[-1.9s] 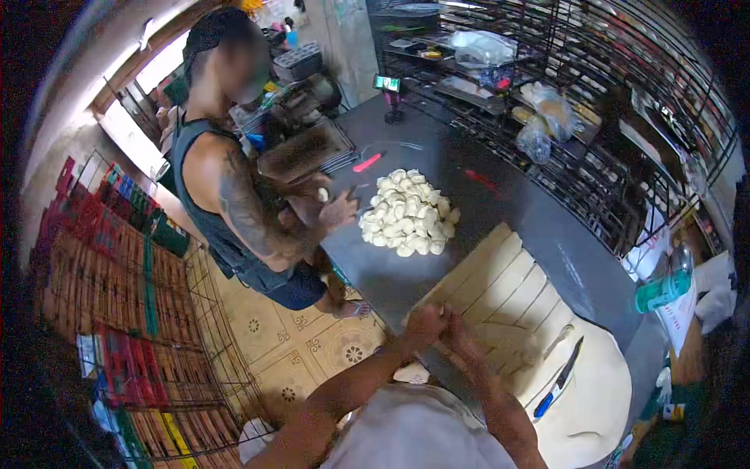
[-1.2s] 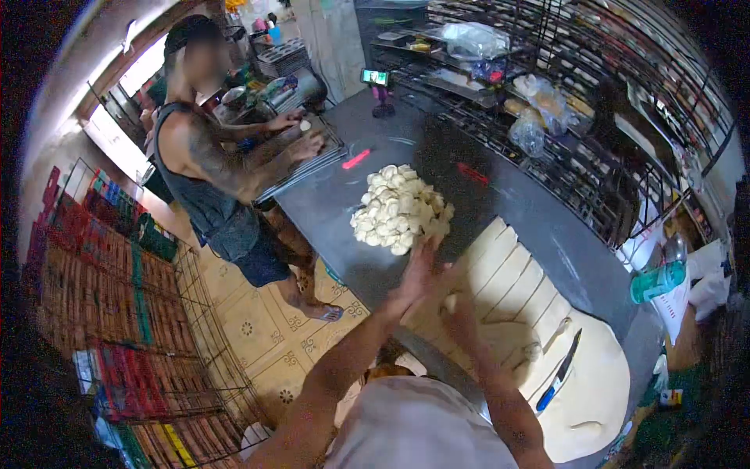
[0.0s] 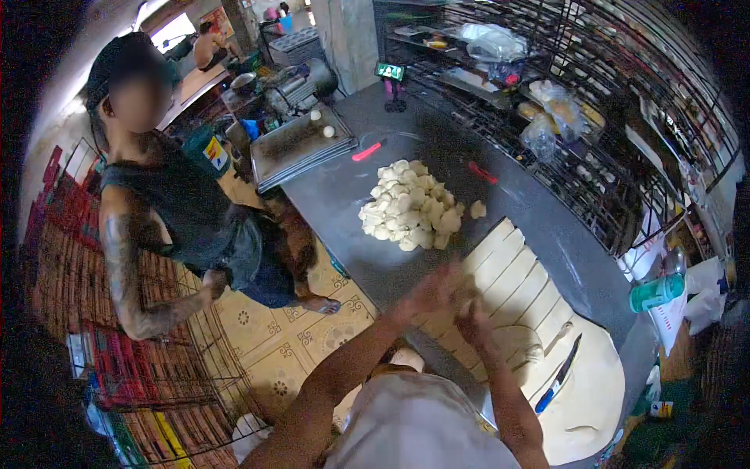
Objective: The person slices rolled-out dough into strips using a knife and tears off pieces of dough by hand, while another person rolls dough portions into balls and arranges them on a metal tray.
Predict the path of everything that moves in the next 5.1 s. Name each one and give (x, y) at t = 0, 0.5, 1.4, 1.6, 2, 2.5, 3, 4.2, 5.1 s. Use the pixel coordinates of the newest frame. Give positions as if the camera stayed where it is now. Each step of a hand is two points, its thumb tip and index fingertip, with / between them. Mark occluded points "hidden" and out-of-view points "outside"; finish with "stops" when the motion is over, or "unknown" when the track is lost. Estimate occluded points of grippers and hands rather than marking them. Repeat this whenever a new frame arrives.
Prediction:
dough strip: (498, 338) (502, 342) (501, 351) (500, 351) (501, 351) (500, 351) (491, 340) (483, 350) (463, 335)
left hand: (448, 273)/(446, 266) (464, 325)/(464, 316) (466, 304)/(464, 288) (465, 335)/(464, 323) (472, 337)/(467, 330) (481, 328)/(479, 321) (463, 295)/(464, 269) (466, 350)/(464, 347) (457, 312)/(450, 314)
right hand: (451, 334)/(454, 317) (457, 335)/(463, 315) (453, 323)/(460, 318) (467, 348)/(469, 337) (466, 346)/(471, 339) (474, 344)/(480, 338) (482, 315)/(475, 314) (483, 363)/(493, 341) (443, 337)/(452, 319)

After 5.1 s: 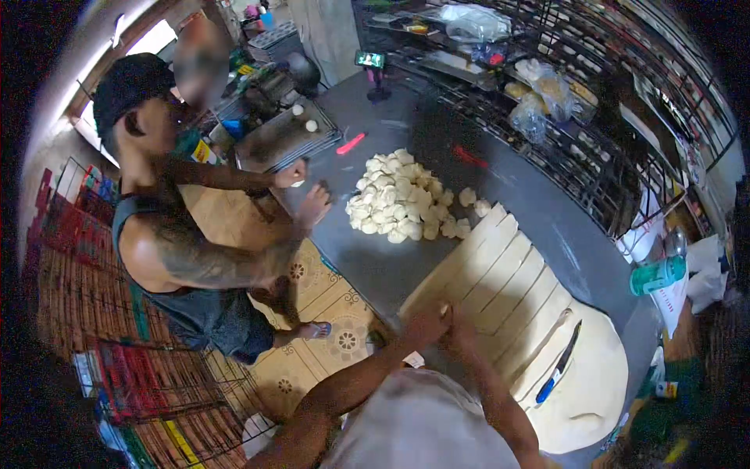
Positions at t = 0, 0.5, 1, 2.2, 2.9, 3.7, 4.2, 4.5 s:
dough strip: (457, 328) (455, 327) (448, 310) (449, 329) (454, 338) (451, 333) (453, 336) (432, 336)
left hand: (449, 306)/(443, 307) (456, 307)/(456, 301) (432, 291)/(441, 276) (459, 290)/(457, 270) (456, 315)/(456, 311) (461, 309)/(453, 300) (460, 303)/(449, 305) (454, 260)/(450, 250)
right hand: (437, 331)/(445, 312) (442, 328)/(447, 314) (444, 312)/(446, 299) (454, 341)/(453, 332) (451, 329)/(458, 306) (455, 313)/(453, 308) (450, 328)/(450, 319) (432, 347)/(431, 328)

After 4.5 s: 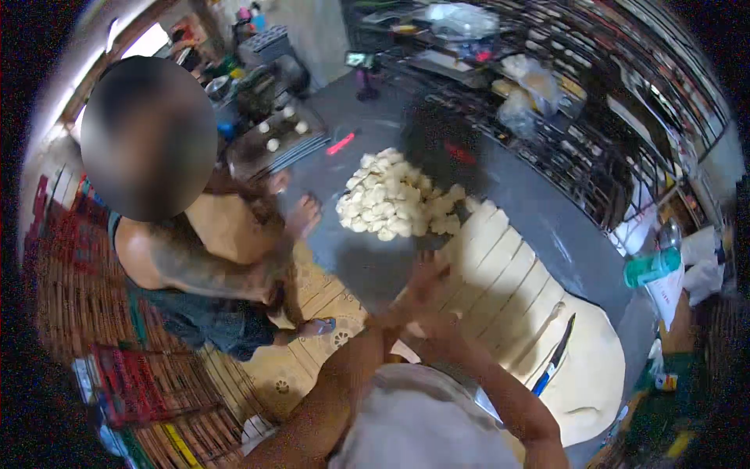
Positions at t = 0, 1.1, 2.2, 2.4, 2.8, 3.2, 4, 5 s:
dough strip: (422, 331) (448, 313) (442, 327) (437, 331) (408, 332) (385, 323) (457, 360) hidden
dough strip: (530, 318) (530, 318) (530, 318) (530, 318) (530, 318) (530, 318) (530, 318) (541, 358)
left hand: (442, 255)/(439, 246) (452, 307)/(442, 305) (441, 329)/(443, 318) (437, 331)/(440, 319) (416, 321)/(415, 321) (397, 319)/(391, 321) (449, 359)/(449, 358) (550, 341)/(558, 336)
right hand: (422, 341)/(421, 323) (441, 329)/(446, 317) (454, 343)/(453, 328) (439, 340)/(441, 328) (396, 341)/(408, 337) (373, 336)/(384, 339) (468, 368)/(475, 357) (570, 361)/(585, 347)

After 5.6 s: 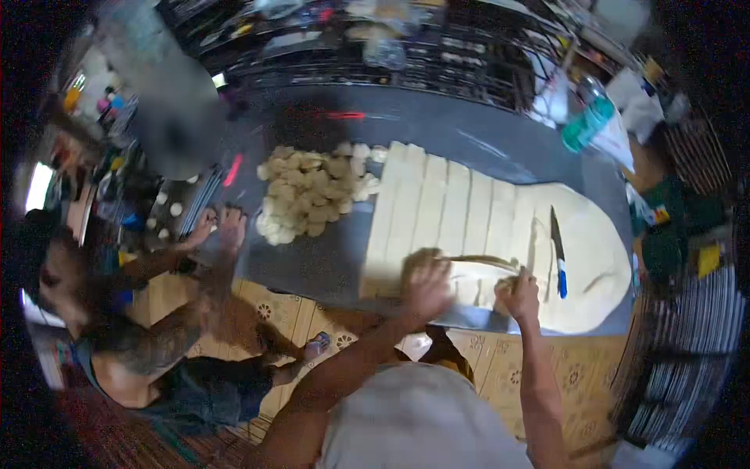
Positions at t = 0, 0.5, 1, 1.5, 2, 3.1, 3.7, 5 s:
dough strip: (475, 279) (474, 283) (424, 268) (450, 276) (449, 286) (470, 281) (464, 284) (445, 288)
small dough piece: hidden hidden hidden hidden (407, 288) (351, 224) stops
left hand: (451, 282)/(446, 258) (436, 288)/(436, 271) (406, 260)/(394, 236) (401, 288)/(394, 277) (412, 284)/(415, 288) (407, 301)/(403, 284) (429, 293)/(430, 286) (426, 303)/(422, 292)
right hand: (506, 286)/(520, 268) (513, 295)/(506, 282) (414, 269)/(411, 243) (411, 299)/(410, 282) (420, 314)/(410, 297) (428, 304)/(423, 296) (435, 312)/(428, 292) (434, 308)/(423, 293)

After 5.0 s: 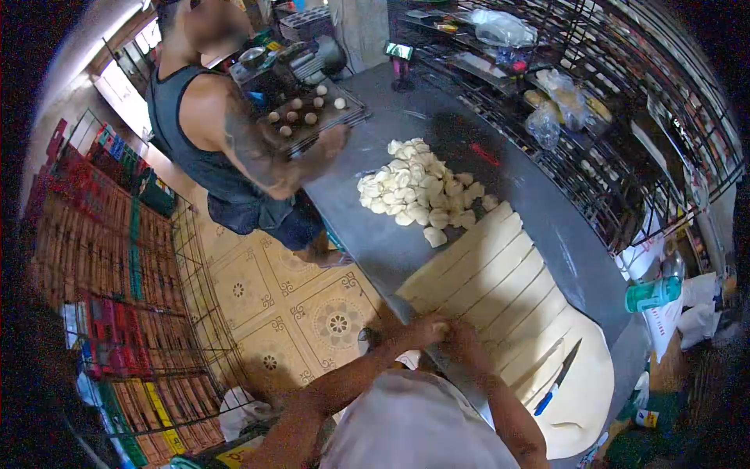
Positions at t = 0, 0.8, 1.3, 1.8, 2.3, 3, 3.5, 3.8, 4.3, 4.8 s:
dough strip: (463, 337) (448, 304) (436, 314) (437, 319) (419, 317) (449, 314) (442, 316) (433, 313) (442, 341) (426, 320)
small dough piece: hidden (423, 257) (405, 235) stops
left hand: (443, 335)/(446, 324) (436, 271)/(430, 248) (432, 317)/(435, 307) (433, 317)/(431, 310) (424, 279)/(416, 267) (453, 315)/(452, 306) (447, 309)/(438, 300) (429, 288)/(423, 291) (440, 343)/(446, 332) (433, 317)/(426, 318)
right hand: (445, 343)/(446, 326) (435, 312)/(443, 299) (433, 322)/(442, 312) (429, 321)/(438, 306) (433, 324)/(436, 303) (449, 329)/(453, 308) (438, 324)/(441, 315) (418, 325)/(416, 323) (440, 349)/(443, 324) (419, 333)/(426, 319)

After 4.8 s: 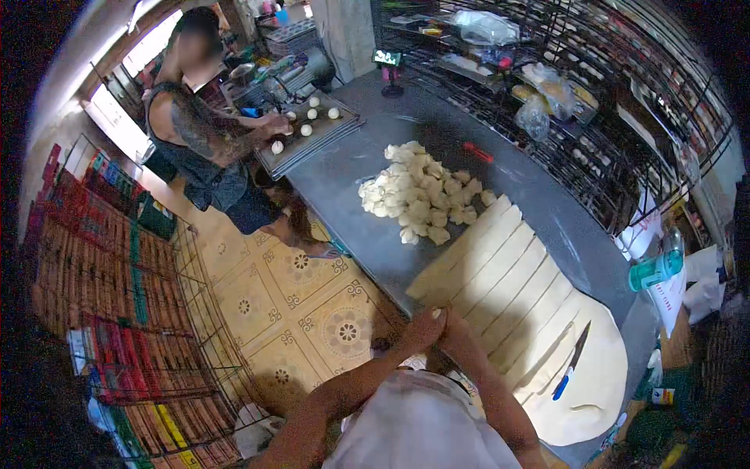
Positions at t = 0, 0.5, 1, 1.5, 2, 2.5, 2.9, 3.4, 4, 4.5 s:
dough strip: (438, 315) (396, 293) hidden hidden hidden hidden hidden hidden hidden hidden
dough strip: (547, 340) (547, 340) (547, 340) (541, 361) (539, 363) (491, 354) (432, 295) (423, 287) (427, 274) (428, 287)
left hand: (445, 312)/(438, 313) (409, 279)/(405, 275) (391, 291)/(396, 279) (516, 353)/(520, 347) (560, 339)/(574, 336) (470, 339)/(475, 335) (393, 276)/(401, 279) (416, 287)/(416, 280) (422, 256)/(418, 252) (419, 227)/(419, 199)
right hand: (433, 328)/(438, 314) (388, 314)/(394, 317) (448, 338)/(458, 324) (523, 381)/(533, 377) (539, 375)/(558, 372) (503, 364)/(511, 358) (452, 297)/(455, 284) (418, 295)/(418, 278) (409, 271)/(410, 261) (434, 267)/(440, 260)

